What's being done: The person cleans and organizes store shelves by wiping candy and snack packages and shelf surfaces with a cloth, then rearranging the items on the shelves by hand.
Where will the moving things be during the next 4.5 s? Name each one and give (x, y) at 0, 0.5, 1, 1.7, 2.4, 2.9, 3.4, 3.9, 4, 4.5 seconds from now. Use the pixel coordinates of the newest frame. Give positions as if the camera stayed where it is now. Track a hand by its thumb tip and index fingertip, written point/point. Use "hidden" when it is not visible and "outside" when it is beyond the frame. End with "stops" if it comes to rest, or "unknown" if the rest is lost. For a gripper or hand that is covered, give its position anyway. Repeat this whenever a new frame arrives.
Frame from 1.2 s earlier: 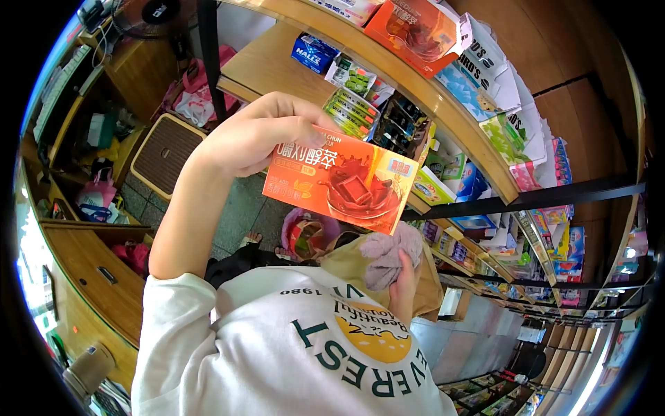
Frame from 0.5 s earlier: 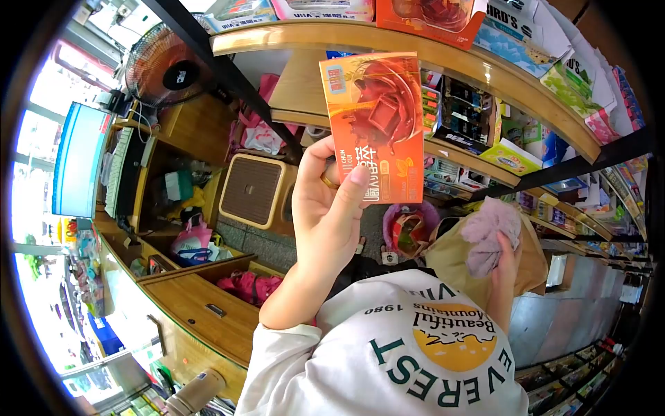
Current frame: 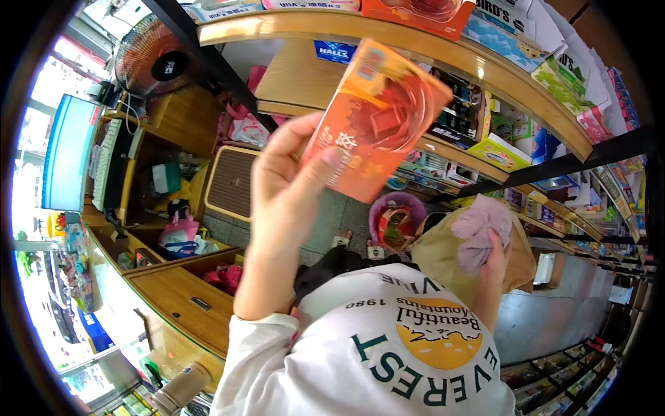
orange snack packet: (376, 120) (348, 218) (342, 229) (343, 230) (362, 143) outside (282, 97) (208, 207) (206, 211) (227, 210)
light purple cloth: (480, 231) (475, 232) (473, 237) (471, 237) (477, 239) (481, 246) (482, 253) (470, 237) (470, 236) (470, 242)
left hand: (334, 152)/(326, 116) (360, 159)/(357, 156) (338, 161)/(343, 165) (335, 164)/(341, 166) (330, 125)/(333, 109) outside outside/(313, 2) (166, 103)/(202, 130) (166, 106)/(207, 135) (209, 90)/(246, 138)
right hand: (491, 231)/(500, 218) (485, 232)/(493, 220) (484, 234)/(492, 220) (482, 234)/(490, 219) (486, 236)/(494, 224) (489, 243)/(498, 231) (492, 251)/(500, 240) (481, 234)/(491, 219) (480, 234)/(490, 221) (481, 239)/(488, 225)

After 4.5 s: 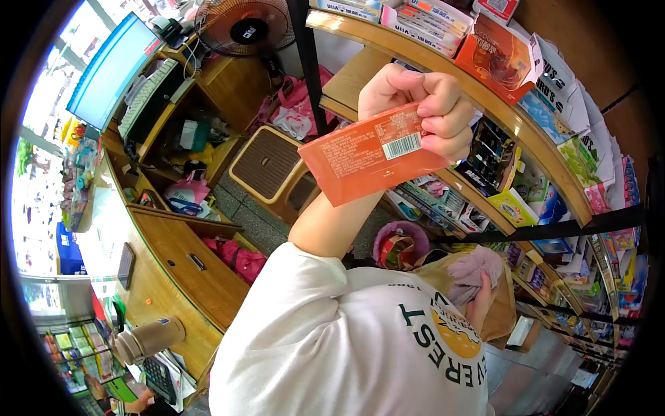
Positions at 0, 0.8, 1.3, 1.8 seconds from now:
orange snack packet: (374, 153) (389, 157) (406, 137) (511, 40)
light purple cloth: (473, 274) (473, 273) (474, 275) (477, 291)
left hand: (413, 73)/(414, 113) (434, 79)/(429, 119) (441, 43)/(438, 83) (528, 1)/(497, 2)
right hand: (483, 272)/(491, 264) (483, 272)/(491, 263) (484, 274)/(493, 267) (486, 290)/(495, 285)

